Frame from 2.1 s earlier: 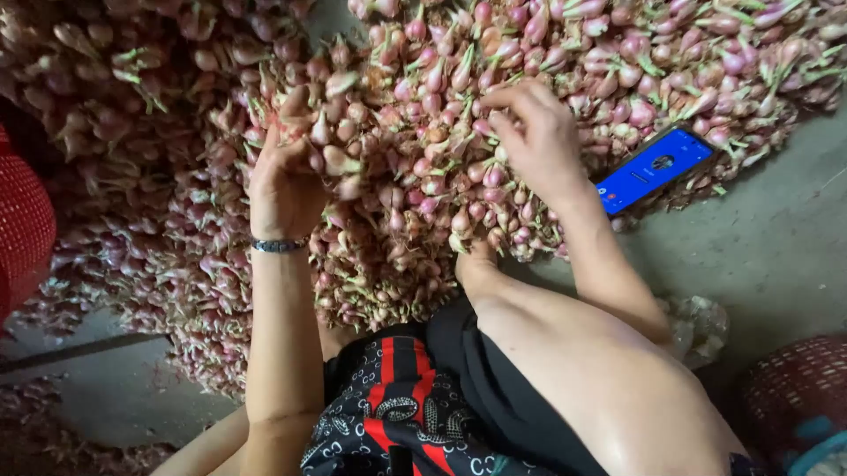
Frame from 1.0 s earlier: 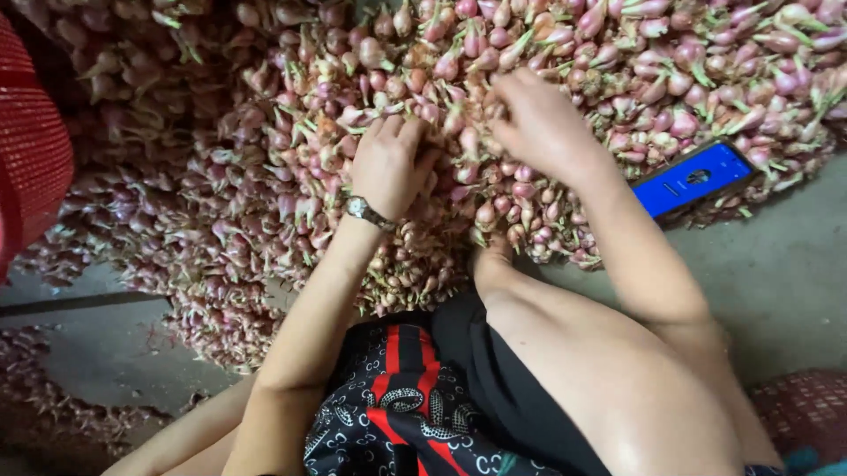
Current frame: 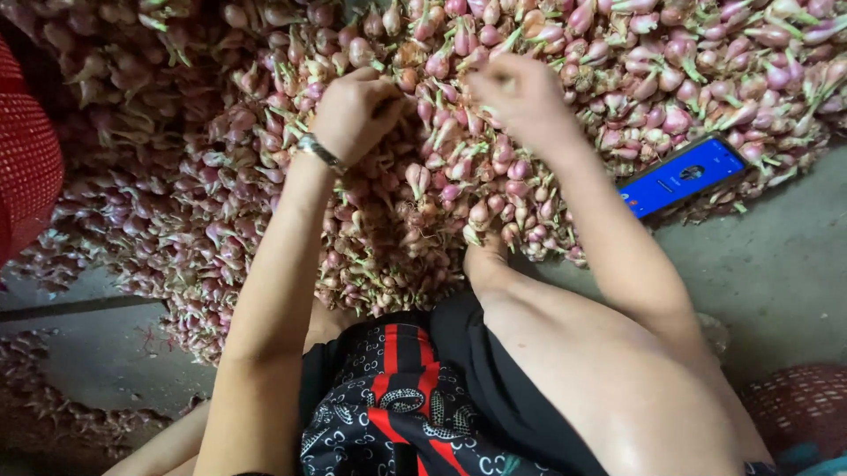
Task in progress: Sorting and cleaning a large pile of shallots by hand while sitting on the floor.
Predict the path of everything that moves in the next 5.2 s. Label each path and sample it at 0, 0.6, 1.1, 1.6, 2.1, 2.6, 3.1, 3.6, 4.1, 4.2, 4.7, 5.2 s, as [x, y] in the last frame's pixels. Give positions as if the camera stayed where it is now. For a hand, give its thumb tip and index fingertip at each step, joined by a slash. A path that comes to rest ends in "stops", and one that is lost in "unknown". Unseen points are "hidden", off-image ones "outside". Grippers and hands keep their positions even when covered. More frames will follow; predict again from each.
handful of small shallots: hidden hidden hidden hidden hidden [411, 169] [477, 162] [489, 153] [474, 164] [489, 157] [535, 100] [531, 74]
left hand: [401, 99]/[399, 97] [318, 136]/[318, 119] [286, 157]/[273, 181] [319, 132]/[318, 119] [388, 180]/[382, 168] [373, 142]/[386, 143] [437, 135]/[444, 114] [350, 119]/[348, 106] [394, 105]/[406, 80] [409, 126]/[415, 76] [356, 26]/[349, 5] outside
right hand: [472, 80]/[473, 91] [469, 168]/[475, 160] [458, 180]/[452, 173] [401, 145]/[404, 125] [405, 139]/[416, 131] [422, 165]/[422, 168] [482, 109]/[464, 130] [474, 124]/[468, 118] [475, 112]/[429, 125] [484, 131]/[467, 129] [531, 44]/[514, 36] [528, 15]/[517, 28]

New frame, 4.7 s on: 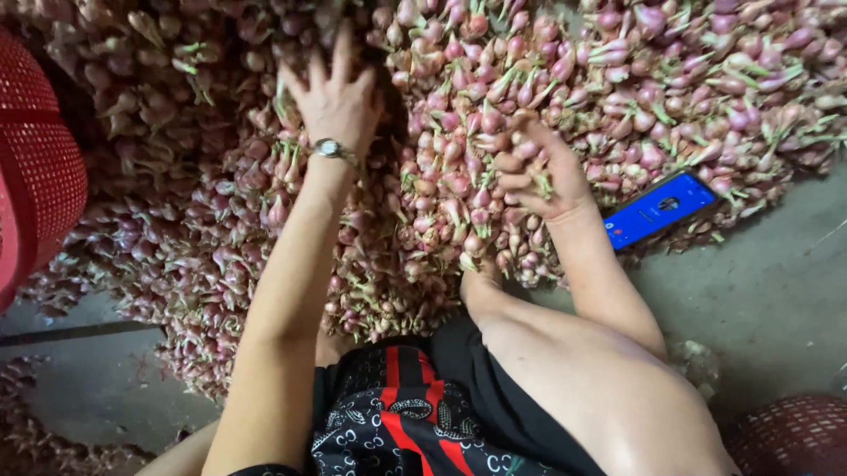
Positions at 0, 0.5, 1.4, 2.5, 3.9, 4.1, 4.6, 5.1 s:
handful of small shallots: [532, 172] [528, 150] [522, 163] hidden [503, 287] [495, 282] [504, 288] [500, 281]
handful of pink shallots: hidden hidden hidden hidden [438, 262] [435, 256] [436, 235] [456, 244]
left hand: [372, 98]/[367, 81] [424, 58]/[427, 36] [396, 117]/[382, 107] outside [411, 234]/[449, 200] [402, 222]/[438, 196] [380, 191]/[431, 176] [422, 212]/[445, 173]
right hand: [528, 126]/[513, 120] [525, 104]/[516, 114] [518, 114]/[503, 118] outside [503, 251]/[486, 246] [486, 248]/[479, 245] [494, 252]/[483, 247] [488, 245]/[484, 236]

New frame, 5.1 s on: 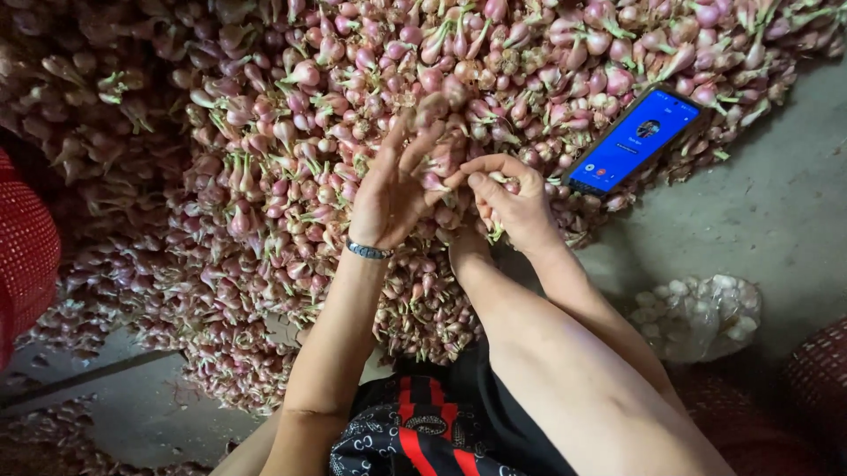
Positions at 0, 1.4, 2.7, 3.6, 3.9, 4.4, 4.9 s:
handful of small shallots: [491, 212] [504, 206] [513, 190] [544, 163] [517, 138] [519, 163] [514, 179]
left hand: [384, 145]/[410, 109] [425, 132]/[430, 117] [456, 0]/outside outside outside outside [459, 88]/[446, 88]
right hand: [470, 175]/[466, 168] [491, 164]/[481, 164] [507, 151]/[487, 154] [517, 134]/[493, 129] [502, 84]/[473, 97] [521, 90]/[489, 146] [491, 141]/[491, 167]

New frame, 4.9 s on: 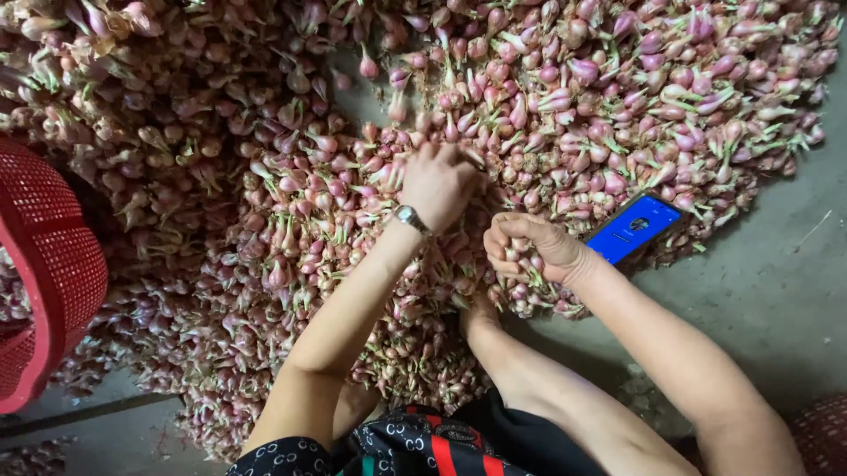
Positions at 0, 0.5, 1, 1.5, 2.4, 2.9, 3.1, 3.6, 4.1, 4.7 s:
handful of small shallots: [523, 255] [528, 248] [518, 240] [524, 243] [514, 270] [497, 255] [494, 253] [512, 265] [510, 264] [502, 258]
left hand: [477, 176]/[466, 176] [394, 77]/[388, 80] [464, 158]/[459, 131] [430, 173]/[426, 160] [447, 199]/[458, 170] [467, 244]/[486, 216] [468, 245]/[486, 216] [473, 239]/[491, 221] [396, 133]/[415, 108] [400, 140]/[408, 122]
right hand: [505, 223]/[503, 243] [515, 222]/[518, 236] [515, 203]/[489, 206] [540, 197]/[503, 198] [512, 228]/[490, 230] [475, 245]/[478, 253] [467, 246]/[478, 262] [514, 218]/[499, 231] [518, 228]/[506, 252] [512, 227]/[486, 223]

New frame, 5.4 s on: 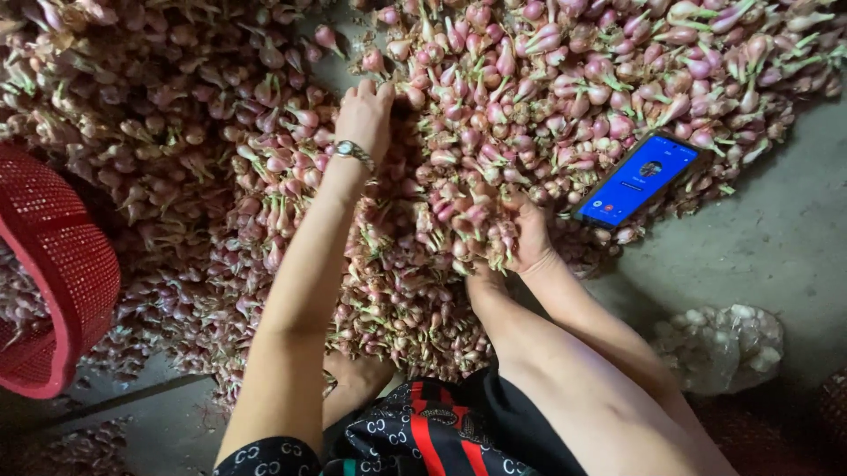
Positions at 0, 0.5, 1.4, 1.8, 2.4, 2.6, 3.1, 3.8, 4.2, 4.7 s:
handful of small shallots: [491, 230] [483, 224] [470, 269] [467, 268] [467, 270] [467, 268] [484, 238] [484, 245] stops
left hand: [383, 108]/[386, 98] [473, 182]/[470, 164] [354, 147]/[353, 130] [353, 137]/[355, 126] [365, 109]/[372, 97] [366, 111]/[387, 88] [362, 126]/[360, 110] [398, 95]/[398, 91] [378, 48]/[381, 37] [387, 78]/[385, 57]
right hand: [496, 183]/[473, 181] [485, 168]/[482, 192] [471, 243]/[446, 246] [466, 243]/[441, 249] [465, 253]/[440, 256] [468, 250]/[442, 254] [498, 206]/[470, 197] [498, 216]/[478, 215] [508, 217]/[483, 210] [502, 220]/[478, 217]

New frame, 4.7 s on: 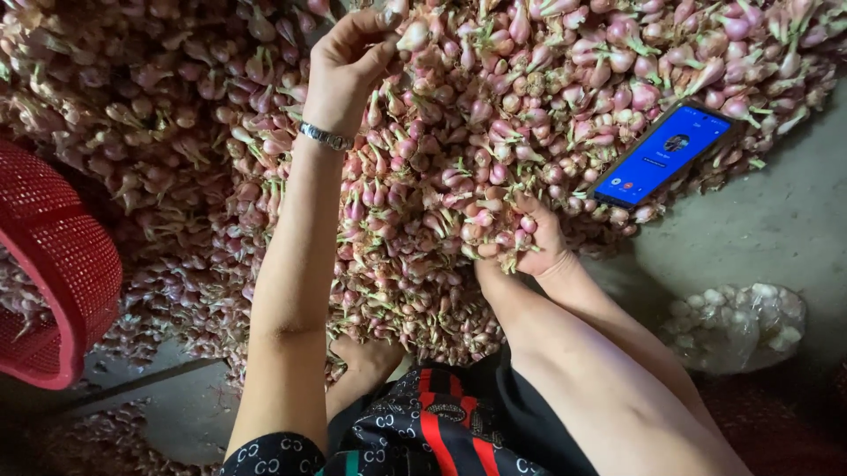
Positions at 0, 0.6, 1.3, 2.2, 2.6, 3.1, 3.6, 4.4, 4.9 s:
handful of small shallots: [500, 229] [502, 231] [496, 230] [497, 212] [383, 205] [329, 182] hidden hidden hidden
few small shallots: hidden hidden [371, 106] [352, 128] hidden hidden hidden hidden hidden
left hand: [389, 43]/[386, 20] [333, 113]/[343, 88] [360, 96]/[361, 83] [350, 121]/[344, 101] [346, 167]/[383, 171] [261, 153]/[279, 144] [24, 247]/[40, 260] [381, 165]/[372, 147] [462, 210]/[461, 193]
right hand: [517, 199]/[491, 195] [518, 198]/[492, 198] [513, 199]/[487, 199] [497, 155]/[492, 182] [363, 213]/[358, 201] [321, 278]/[302, 246] [438, 119]/[444, 86] [423, 184]/[410, 164] [500, 162]/[481, 178]

